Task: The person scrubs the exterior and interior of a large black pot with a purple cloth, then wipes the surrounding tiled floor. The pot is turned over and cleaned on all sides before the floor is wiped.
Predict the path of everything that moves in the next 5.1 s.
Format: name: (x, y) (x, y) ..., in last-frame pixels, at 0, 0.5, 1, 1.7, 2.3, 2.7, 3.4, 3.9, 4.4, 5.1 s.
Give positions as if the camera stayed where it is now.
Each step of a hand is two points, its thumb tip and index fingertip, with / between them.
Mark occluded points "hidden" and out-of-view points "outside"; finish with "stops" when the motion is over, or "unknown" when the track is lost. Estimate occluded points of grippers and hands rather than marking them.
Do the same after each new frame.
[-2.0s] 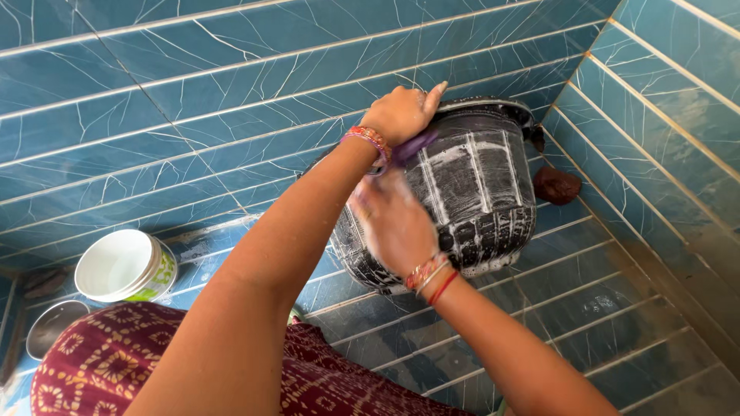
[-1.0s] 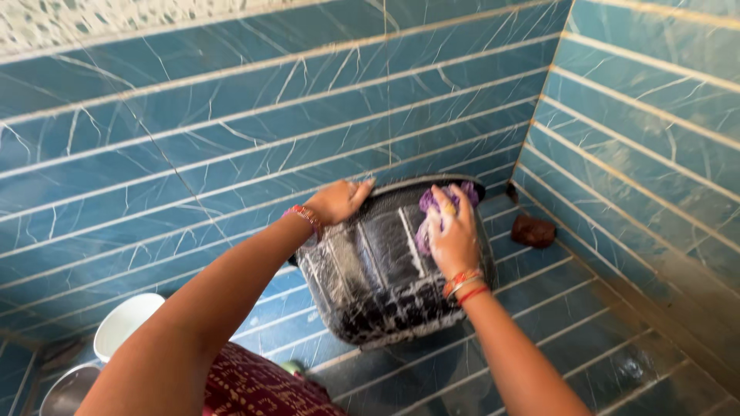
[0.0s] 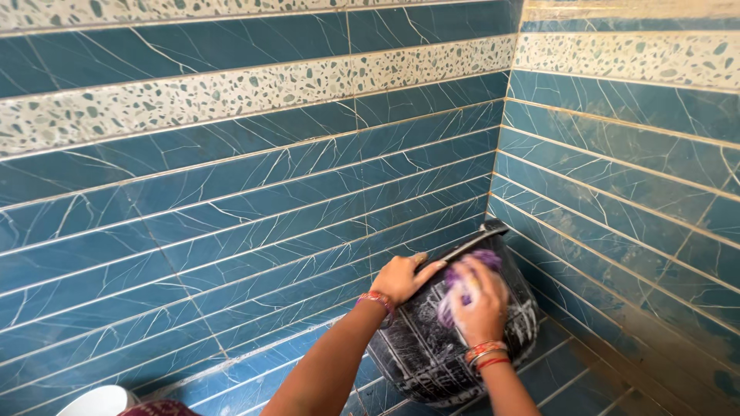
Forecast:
large black pot: (451, 321) (416, 322) (404, 299) (396, 296) (382, 304) (400, 297) (391, 300) (393, 291) (390, 286) (361, 300)
purple cloth: (467, 280) (436, 298) (416, 278) (368, 280) (446, 249) (343, 302) (453, 248) (397, 267) (421, 238) (411, 263)
left hand: (441, 266)/(426, 256) (422, 239)/(407, 242) (406, 229)/(383, 229) (380, 238)/(380, 222) (344, 234)/(341, 229) (395, 221)/(388, 214) (367, 229)/(363, 225) (377, 218)/(373, 216) (372, 212)/(365, 216) (308, 242)/(308, 247)
right hand: (457, 286)/(461, 265) (432, 300)/(447, 259) (411, 269)/(428, 243) (331, 314)/(350, 277) (437, 253)/(441, 242) (332, 328)/(326, 303) (449, 261)/(450, 245) (393, 304)/(397, 276) (413, 254)/(418, 233) (414, 261)/(412, 248)

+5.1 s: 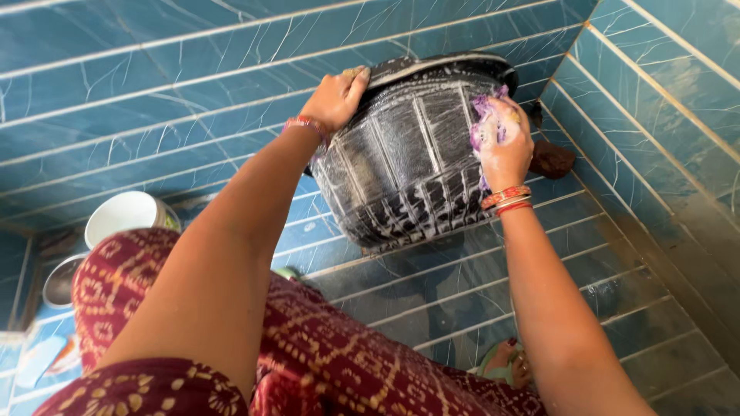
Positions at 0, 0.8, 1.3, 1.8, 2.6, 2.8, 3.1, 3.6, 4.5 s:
large black pot: (414, 155) (437, 161) (468, 168) (452, 169) (460, 172) (448, 169) (439, 158) (454, 154) (441, 165)
purple cloth: (486, 118) (498, 124) (459, 139) (563, 138) (437, 135) (463, 111) (543, 141) (488, 84) (482, 117)
left hand: (365, 75)/(362, 85) (506, 95)/(477, 81) (521, 63)/(492, 85) (471, 74)/(455, 91) (470, 84)/(460, 92) (442, 75)/(432, 93) (404, 70)/(395, 93) (457, 45)/(437, 78) (431, 73)/(420, 88)
right hand: (491, 116)/(492, 99) (487, 134)/(505, 103) (442, 157)/(467, 110) (549, 139)/(564, 122) (419, 157)/(413, 141) (456, 137)/(452, 117) (531, 140)/(534, 129) (435, 116)/(459, 84) (454, 135)/(470, 108)

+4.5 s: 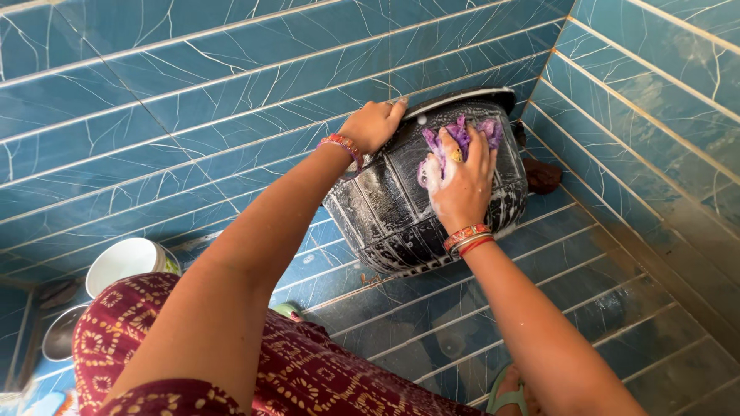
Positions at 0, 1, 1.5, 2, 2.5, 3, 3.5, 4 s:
large black pot: (424, 185) (409, 187) (419, 181) (404, 183) (398, 183) (405, 185) (402, 188) (410, 186)
purple cloth: (456, 139) (500, 157) (421, 131) (493, 132) (438, 133) (412, 136) (504, 159) (376, 155)
left hand: (404, 101)/(397, 115) (426, 108)/(400, 116) (430, 81)/(403, 103) (414, 103)/(389, 118) (401, 102)/(371, 112) (419, 100)/(387, 118) (416, 106)/(386, 118) (425, 96)/(395, 109)
right hand: (432, 157)/(443, 132) (495, 152)/(504, 139) (375, 163)/(385, 137) (495, 130)/(499, 123) (424, 155)/(437, 124) (396, 166)/(397, 143) (500, 164)/(500, 148) (367, 190)/(362, 162)

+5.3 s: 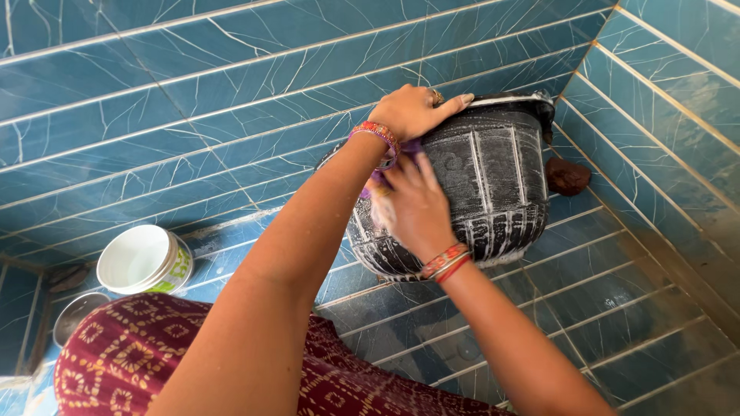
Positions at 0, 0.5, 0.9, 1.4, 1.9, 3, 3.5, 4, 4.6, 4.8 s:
large black pot: (444, 188) (438, 187) (448, 189) (450, 193) (448, 193) (444, 200) (425, 189) (422, 194) (454, 219) (485, 222)
purple cloth: (391, 164) (543, 160) (482, 137) (441, 149) (517, 137) (568, 142) (528, 88) (530, 100) (556, 126) (565, 116)
left hand: (469, 100)/(432, 116) (464, 94)/(425, 111) (500, 95)/(461, 110) (488, 112)/(439, 128) (488, 106)/(442, 124) (459, 122)/(420, 139) (404, 106)/(377, 134) (400, 93)/(386, 117) (530, 107)/(512, 125) (512, 104)/(505, 118)
right hand: (379, 194)/(372, 179) (551, 158)/(549, 143) (428, 166)/(454, 133) (421, 174)/(421, 150) (501, 152)/(513, 126) (557, 151)/(549, 118) (511, 125)/(505, 96) (515, 131)/(515, 109) (548, 142)/(554, 123) (547, 136)/(561, 102)

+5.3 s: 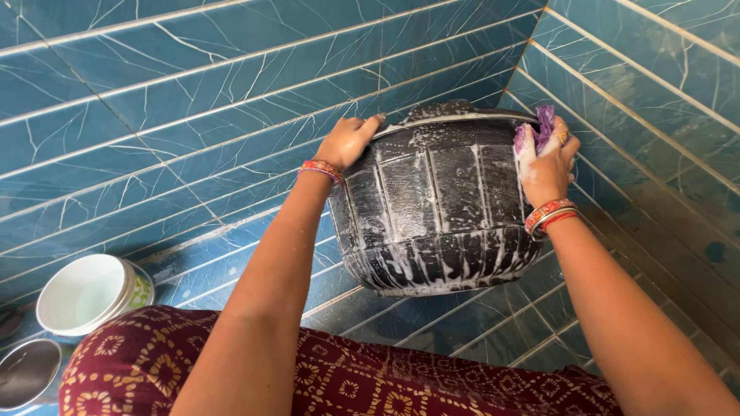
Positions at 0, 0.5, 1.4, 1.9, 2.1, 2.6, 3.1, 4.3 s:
large black pot: (437, 201) (429, 205) (397, 211) (416, 191) (410, 188) (398, 187) (401, 186) (397, 180)
purple cloth: (536, 132) (519, 131) (472, 124) (448, 131) (419, 161) (478, 130) (447, 128) (378, 137)
left hand: (383, 115)/(369, 141) (394, 102)/(391, 115) (441, 116)/(416, 116) (430, 105)/(413, 114) (415, 93)/(405, 103) (386, 91)/(372, 116) (385, 89)/(368, 113) (357, 88)/(352, 116)
right hand: (525, 129)/(557, 116) (505, 131)/(533, 114) (466, 128)/(494, 100) (434, 156)/(444, 126) (387, 197)/(387, 176) (479, 129)/(480, 108) (424, 155)/(425, 128) (344, 195)/(346, 173)

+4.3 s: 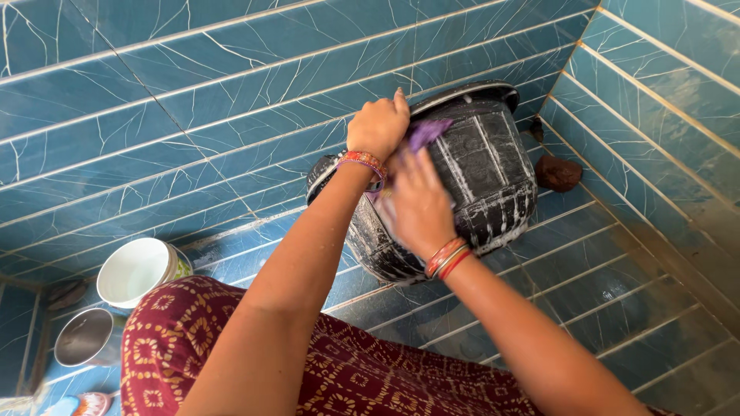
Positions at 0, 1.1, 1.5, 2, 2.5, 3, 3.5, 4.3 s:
purple cloth: (416, 141) (419, 145) (420, 141) (507, 138) (376, 175) (503, 139) (409, 152) (472, 131)
left hand: (398, 93)/(390, 119) (386, 96)/(378, 123) (384, 99)/(375, 126) (379, 99)/(372, 128) (389, 94)/(382, 122) (385, 95)/(380, 125) (395, 92)/(389, 121) (400, 92)/(390, 122)
right hand: (379, 196)/(382, 174) (398, 188)/(392, 164) (411, 180)/(405, 151) (508, 149)/(510, 130) (365, 230)/(352, 207) (506, 142)/(509, 126) (388, 207)/(382, 186) (460, 147)/(464, 119)

